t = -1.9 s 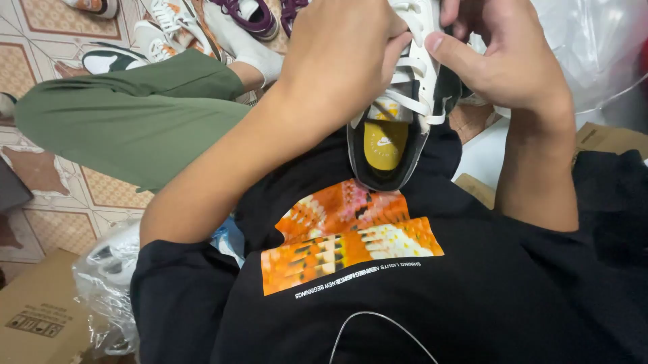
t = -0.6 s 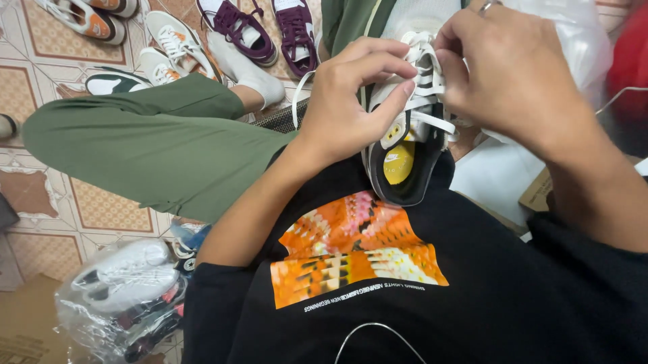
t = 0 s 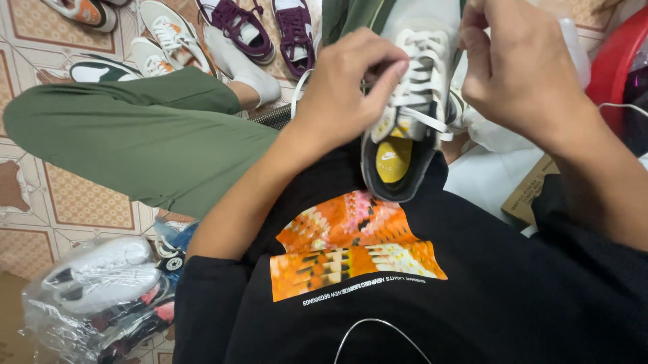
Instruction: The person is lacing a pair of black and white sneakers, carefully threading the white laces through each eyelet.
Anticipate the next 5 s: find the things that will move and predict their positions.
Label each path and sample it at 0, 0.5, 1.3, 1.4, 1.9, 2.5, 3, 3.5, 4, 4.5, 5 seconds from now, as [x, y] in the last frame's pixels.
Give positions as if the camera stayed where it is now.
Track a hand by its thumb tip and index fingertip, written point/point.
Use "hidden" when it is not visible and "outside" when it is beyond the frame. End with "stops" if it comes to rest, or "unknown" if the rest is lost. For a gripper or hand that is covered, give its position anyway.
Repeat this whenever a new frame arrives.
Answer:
black and white sneaker: [410, 96] [408, 97] [409, 99] [408, 100] [413, 99] [407, 96] [412, 95] [404, 98] [406, 98] [412, 103] [423, 106]
white shoelace: [421, 75] [420, 69] [420, 69] [420, 69] [424, 65] [408, 64] [417, 64] [404, 64] [398, 62] [412, 93] [425, 82]
left hand: [399, 67]/[400, 65] [387, 78]/[388, 64] [369, 72]/[376, 66] [372, 64]/[375, 60] [384, 69]/[388, 60] [381, 59]/[363, 91] [377, 82]/[364, 82] [368, 84]/[358, 92] [350, 83]/[338, 84] [360, 129]/[338, 133] [387, 100]/[371, 100]
right hand: [480, 40]/[472, 27] [443, 53]/[446, 39] [458, 44]/[453, 44] [458, 46]/[456, 38] [477, 31]/[472, 22] [446, 46]/[455, 29] [469, 36]/[471, 9] [429, 51]/[442, 40] [437, 70]/[446, 41] [446, 79]/[456, 31] [478, 82]/[478, 58]

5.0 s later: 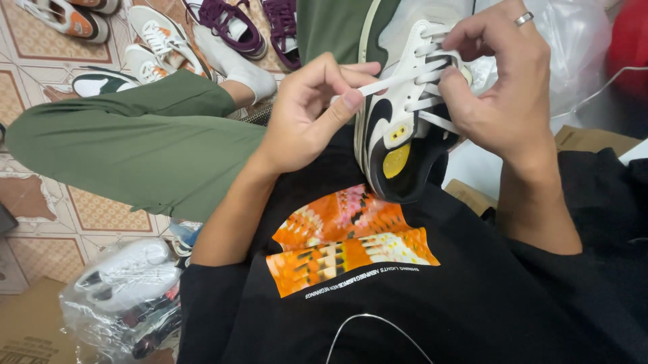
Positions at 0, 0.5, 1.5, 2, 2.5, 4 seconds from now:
white shoelace: [400, 79] [397, 113] outside [385, 91] [436, 94] [443, 88]
left hand: [359, 101]/[344, 102] [364, 137]/[349, 152] [290, 72]/[277, 53] [272, 69]/[276, 52] [422, 76]/[410, 59] [438, 79]/[438, 77]
right hand: [457, 72]/[454, 49] [431, 81]/[424, 109] outside [483, 50]/[474, 22] [487, 50]/[476, 27] [463, 69]/[468, 59]

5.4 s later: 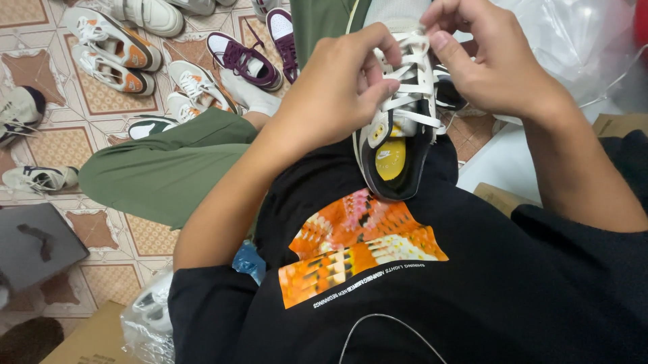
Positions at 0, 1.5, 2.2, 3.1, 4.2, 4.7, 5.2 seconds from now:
black and white sneaker: [399, 96] [391, 97] [392, 97] [389, 97] [375, 100] [378, 101] [387, 99]
white shoelace: [410, 73] [403, 74] [403, 72] [401, 71] [377, 72] [366, 76] [371, 80]
left hand: [387, 87]/[392, 68] [372, 88]/[366, 88] [371, 77]/[367, 76] [365, 78]/[360, 75] [339, 81]/[335, 83] [340, 89]/[320, 96] [331, 98]/[317, 104]
right hand: [437, 39]/[426, 26] [435, 38]/[433, 29] [428, 42]/[437, 48] [440, 31]/[442, 29] [403, 61]/[415, 53] [396, 91]/[417, 49] [417, 102]/[425, 50]

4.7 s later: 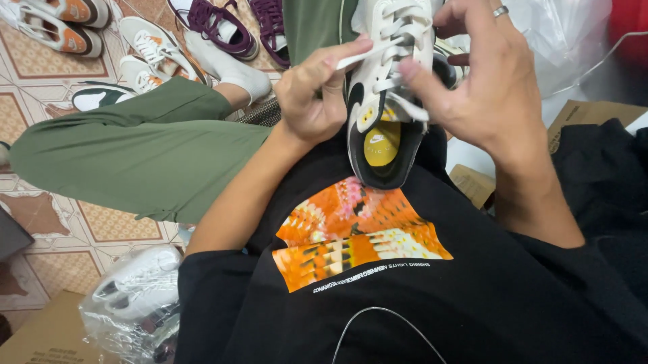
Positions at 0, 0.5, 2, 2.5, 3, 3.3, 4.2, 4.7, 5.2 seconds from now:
black and white sneaker: [390, 81] [398, 79] [383, 99] [357, 99] [372, 97] [367, 102] [379, 121] [392, 114] [399, 108]
white shoelace: [380, 51] [386, 56] hidden hidden [396, 64] [390, 79] hidden hidden [481, 87]
left hand: [347, 64]/[326, 72] [337, 74]/[324, 81] [300, 63]/[273, 25] [359, 55]/[350, 48] [359, 59]/[345, 41] [329, 85]/[322, 94] [271, 40]/outside [406, 102]/[383, 79] [400, 102]/[380, 77]
right hand: [410, 70]/[439, 22] [429, 83]/[444, 24] unknown

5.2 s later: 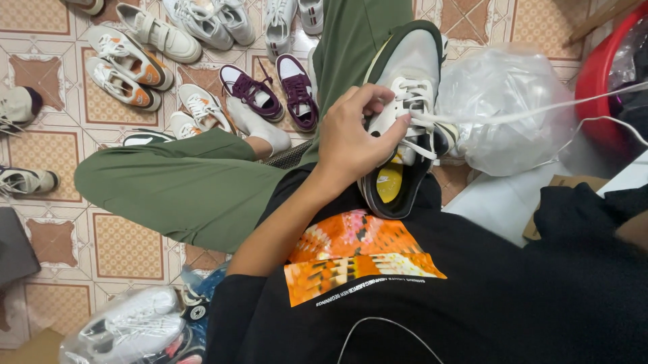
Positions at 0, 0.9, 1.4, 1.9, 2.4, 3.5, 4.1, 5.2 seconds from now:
black and white sneaker: [404, 117] [389, 123] stops
white shoelace: [466, 119] [409, 125] [407, 120] [404, 115] [406, 113] [405, 108] [396, 100] [408, 105]
left hand: [404, 121]/[389, 103] [401, 123]/[390, 100] [398, 121]/[386, 98] [396, 119]/[384, 97] [397, 118]/[385, 104] [389, 113]/[388, 99] [396, 118]/[390, 99] [398, 120]/[396, 102]
right hand: [560, 104]/[552, 113] [400, 107]/[413, 100] [396, 101]/[406, 100] [398, 105]/[418, 104] [406, 93]/[415, 93] [413, 102]/[407, 102] [405, 102]/[407, 108] [429, 99]/[431, 100]

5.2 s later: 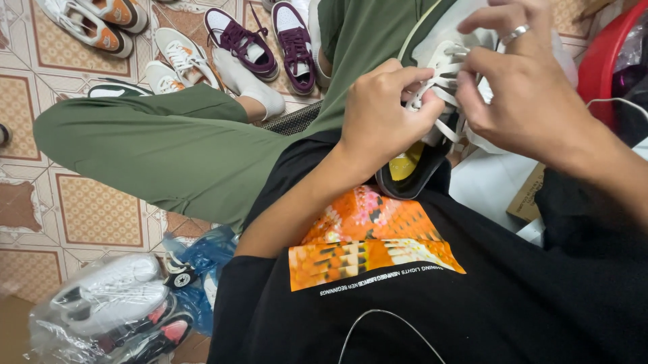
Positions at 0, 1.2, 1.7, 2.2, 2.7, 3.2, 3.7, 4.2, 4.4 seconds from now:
black and white sneaker: [430, 96] [368, 77] [371, 79] [382, 92] [406, 99] [393, 94] stops
white shoelace: [443, 81] hidden hidden [398, 66] [417, 88] [399, 81] stops
left hand: [430, 96]/[430, 75] [348, 64]/[347, 48] [355, 62]/[353, 40] [369, 78]/[375, 61] [403, 102]/[399, 91] [380, 79]/[383, 72] [378, 58]/[383, 52] [374, 49]/[386, 35] [375, 47]/[388, 43]

